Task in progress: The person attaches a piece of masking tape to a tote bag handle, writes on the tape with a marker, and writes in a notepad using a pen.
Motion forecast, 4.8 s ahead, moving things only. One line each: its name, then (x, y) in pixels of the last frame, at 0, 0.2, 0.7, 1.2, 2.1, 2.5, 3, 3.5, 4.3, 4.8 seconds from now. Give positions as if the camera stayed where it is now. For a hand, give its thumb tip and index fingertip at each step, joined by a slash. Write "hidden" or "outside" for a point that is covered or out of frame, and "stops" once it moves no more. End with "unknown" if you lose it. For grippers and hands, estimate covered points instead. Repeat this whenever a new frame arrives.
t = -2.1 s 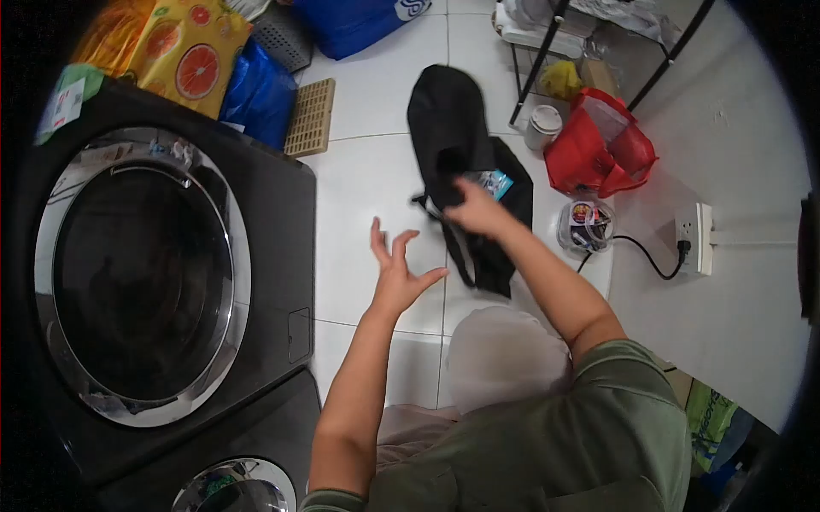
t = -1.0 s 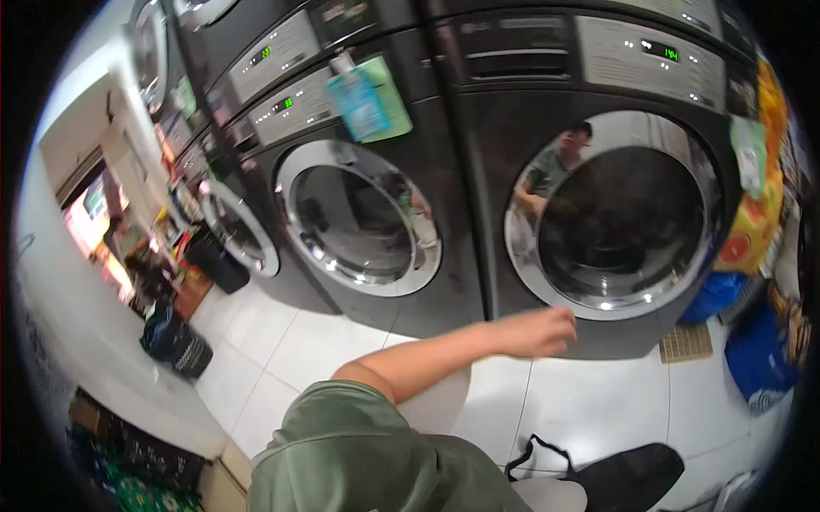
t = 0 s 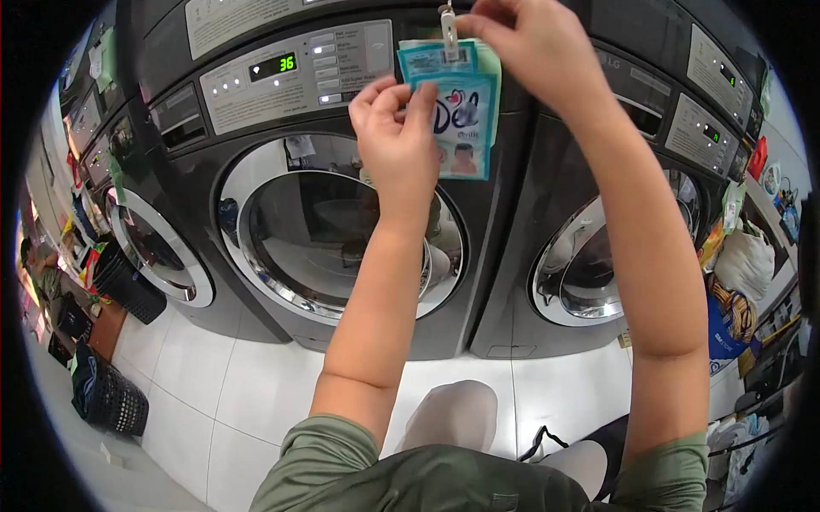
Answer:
black tote bag: (605, 442) (605, 442) (605, 442) (605, 442) (605, 442) (597, 460) (582, 447) (631, 381) (546, 369) (546, 409)
blue Del fabric softener sachet: (451, 125) (452, 101) (450, 116) (449, 124) (458, 104) stops
left hand: (426, 91)/(420, 95) (432, 67)/(422, 76) (434, 70)/(402, 56) (437, 73)/(412, 36) unknown
right hand: (461, 14)/(477, 6) (436, 27)/(458, 36) (431, 4)/(433, 28) (433, 6)/(435, 30) unknown

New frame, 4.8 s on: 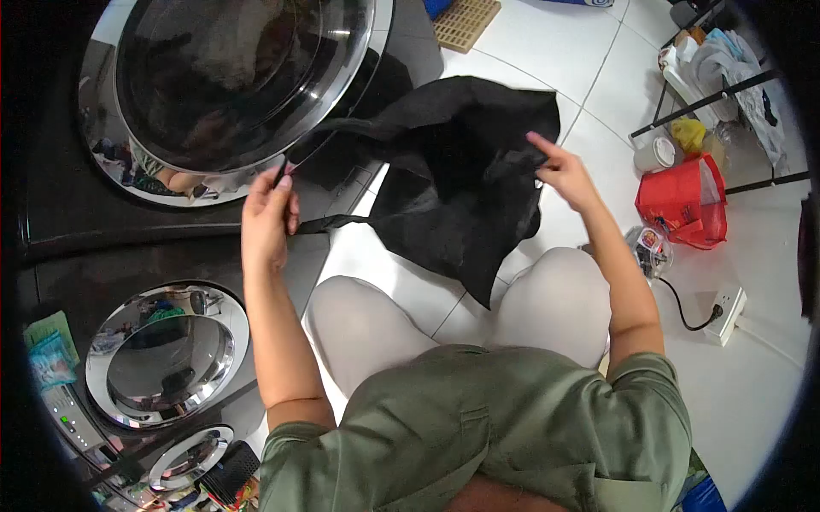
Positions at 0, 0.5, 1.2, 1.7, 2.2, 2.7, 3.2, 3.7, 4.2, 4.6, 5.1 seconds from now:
black tote bag: (461, 179) (440, 172) (444, 211) (441, 223) (444, 205) (415, 190) (416, 202) (429, 187) (410, 185) (418, 194) (428, 234)
black smartphone: (594, 268) (594, 268) (594, 268) (594, 268) (594, 268) (594, 268) (594, 268) (594, 272) (565, 349) (567, 346) hidden
roll of masking tape: hidden hidden hidden hidden hidden (602, 267) (602, 267) (602, 267) (602, 267) (600, 265) (550, 306)
left hand: (287, 178)/(292, 169) (187, 185)/(189, 149) (173, 279)/(173, 237) (191, 247)/(206, 181) (254, 150)/(266, 159) (250, 138)/(258, 130) (223, 193)/(219, 174) (232, 262)/(230, 246) (204, 214)/(202, 201) (217, 214)/(215, 204) (439, 388)/(433, 363)
right hand: (542, 177)/(531, 142) (622, 139)/(605, 108) (683, 267)/(688, 212) (682, 167)/(664, 164) (572, 329)/(580, 327) (549, 347)/(552, 343) (531, 399)/(530, 398) (579, 298)/(600, 296) (555, 368)/(578, 366) (591, 282)/(595, 272) (576, 328)/(574, 316)

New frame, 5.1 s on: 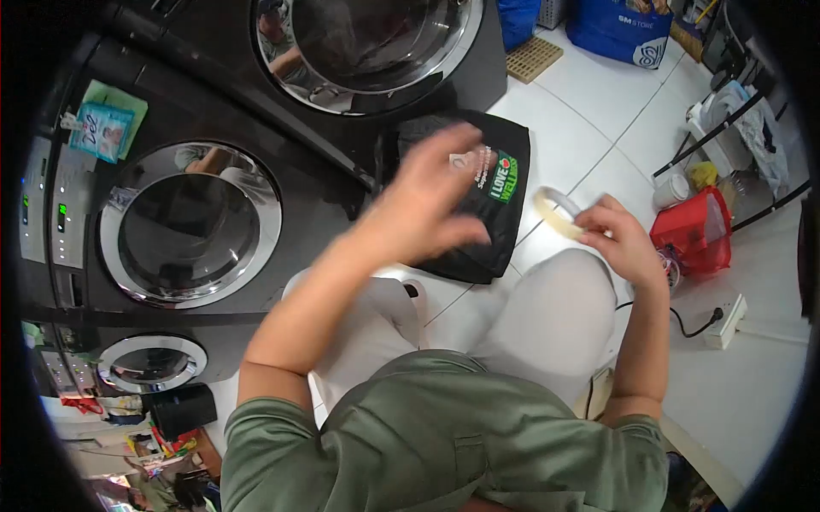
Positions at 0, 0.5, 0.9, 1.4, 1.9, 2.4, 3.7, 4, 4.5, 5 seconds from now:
roll of masking tape: (561, 212) (373, 173) (369, 167) (362, 161) (350, 158) (348, 159) (345, 161) (344, 163) (350, 157) (340, 159)
left hand: (467, 211)/(474, 150) (391, 215)/(386, 197) (395, 205)/(385, 188) (401, 197)/(390, 184) (384, 188)/(376, 181) (381, 186)/(373, 176) (386, 193)/(377, 186) (381, 193)/(374, 188) (384, 190)/(375, 180) (379, 190)/(369, 182)
right hand: (583, 240)/(581, 227) (391, 174)/(388, 146) (390, 170)/(393, 156) (386, 171)/(391, 163) (381, 170)/(383, 161) (381, 169)/(385, 161) (377, 170)/(371, 157) (377, 173)/(375, 162) (380, 176)/(381, 161) (373, 169)/(373, 160)

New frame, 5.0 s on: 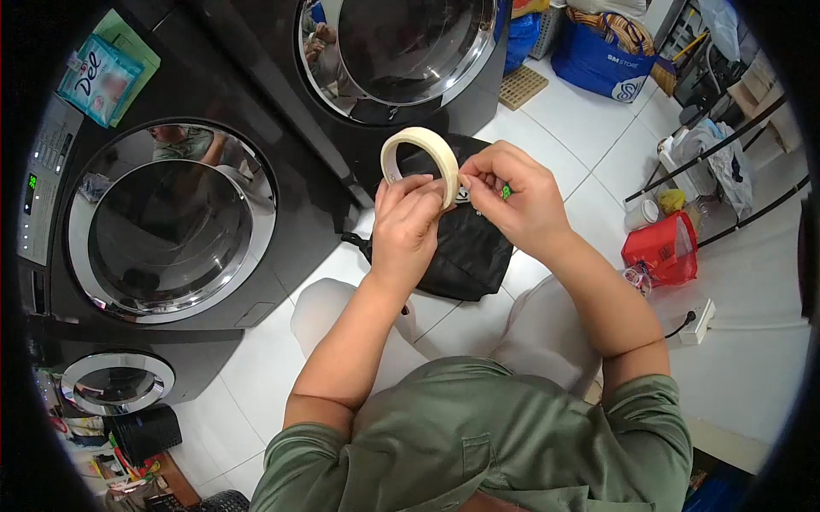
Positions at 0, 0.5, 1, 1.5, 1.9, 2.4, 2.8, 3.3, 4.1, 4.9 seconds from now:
black tote bag: (454, 230) (454, 230) (454, 230) (454, 230) (454, 230) (454, 230) (454, 230) (454, 230) (429, 208) (532, 246)
roll of masking tape: (419, 168) (428, 171) (440, 190) (424, 206) (395, 236) (354, 280) hidden hidden hidden hidden
strip of masking tape: hidden hidden (463, 169) (470, 172) (436, 226) (439, 239) (443, 252) (477, 205) (469, 219) (495, 135)
left hand: (447, 204)/(444, 196) (457, 208)/(448, 199) (466, 213)/(431, 164) (442, 200)/(442, 198) (419, 230)/(411, 231) (389, 301)/(393, 294) (296, 295)/(269, 276) (376, 294)/(365, 271) (436, 128)/(434, 126) (528, 200)/(518, 219)
right hand: (469, 185)/(472, 176) (464, 180)/(464, 159) (485, 160)/(484, 156) (496, 150)/(498, 155) (431, 243)/(424, 205) (421, 305)/(425, 298) (455, 249)/(446, 236) (496, 203)/(488, 176) (474, 209)/(463, 194) (511, 111)/(490, 98)

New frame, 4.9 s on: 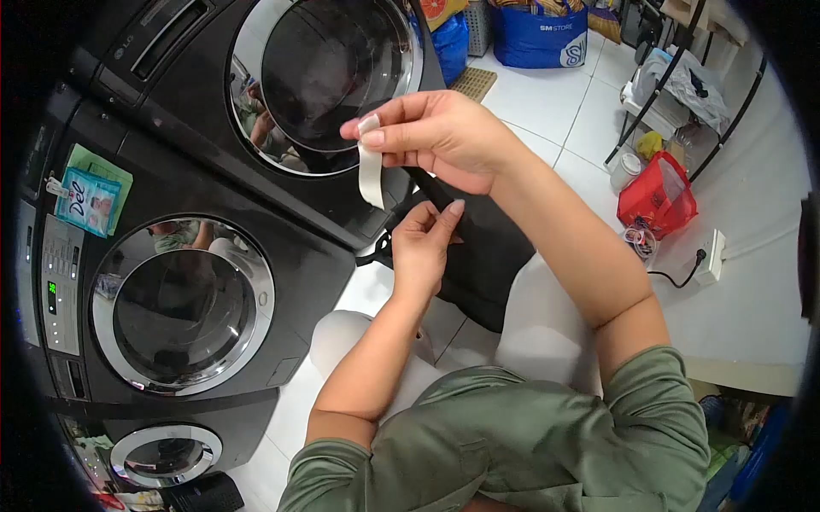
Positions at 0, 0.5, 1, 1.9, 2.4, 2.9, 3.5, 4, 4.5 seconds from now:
black tote bag: (474, 243) (449, 248) (430, 262) (440, 254) (473, 229) (495, 219) (485, 218) stops
strip of masking tape: (370, 163) (409, 176) (387, 202) (449, 191) (542, 267) (550, 275) (540, 282) (544, 279) (537, 285)
left hand: (457, 201)/(453, 223) (379, 186)/(402, 189) (361, 195)/(383, 189) (435, 207)/(430, 217) (540, 307)/(548, 283) (547, 334)/(560, 298) (543, 337)/(554, 306) (537, 340)/(540, 312) (537, 348)/(539, 318)
right hand: (372, 138)/(359, 132) (417, 157)/(408, 143) (392, 189)/(385, 172) (450, 131)/(452, 118) (624, 237)/(610, 193) (571, 270)/(569, 271) (555, 279)/(558, 273) (543, 311)/(543, 288) (543, 322)/(543, 292)

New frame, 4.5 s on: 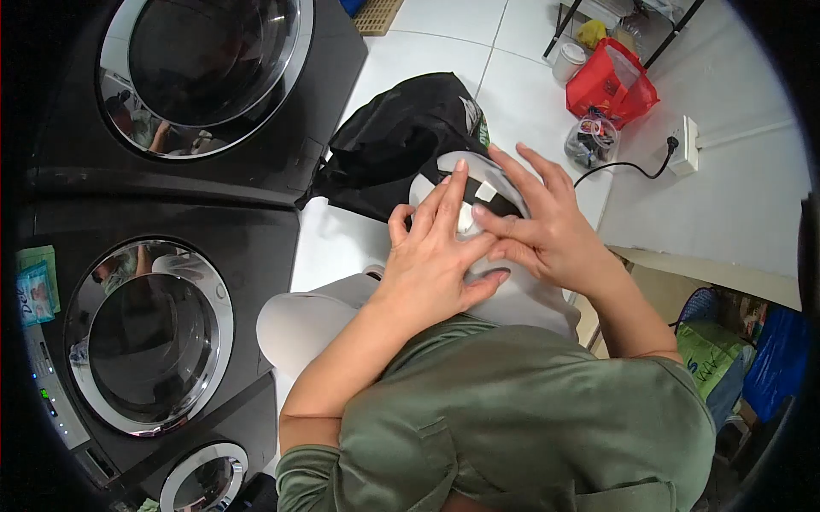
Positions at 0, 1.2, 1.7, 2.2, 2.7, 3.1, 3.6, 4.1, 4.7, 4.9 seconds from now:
black tote bag: (400, 141) (391, 147) (392, 146) (392, 147) (385, 150) (385, 148) (388, 146) (390, 144) (448, 114) (497, 110)
strip of masking tape: (479, 201) (474, 205) (475, 209) (469, 216) (479, 203) (483, 204) (488, 195) (488, 195) (478, 160) (481, 164)
left hand: (499, 277)/(493, 240) (495, 280)/(497, 247) (498, 281)/(504, 241) (489, 282)/(478, 249) (496, 283)/(501, 245) (499, 285)/(505, 244) (499, 285)/(506, 241) (496, 283)/(499, 224) (471, 164)/(465, 179) (474, 170)/(460, 180)
right hand: (497, 247)/(488, 209) (487, 225)/(487, 209) (494, 214)/(498, 213) (474, 240)/(478, 212) (490, 221)/(494, 210) (496, 210)/(499, 207) (496, 203)/(502, 201) (512, 224)/(522, 201) (501, 159)/(500, 152) (498, 166)/(504, 166)

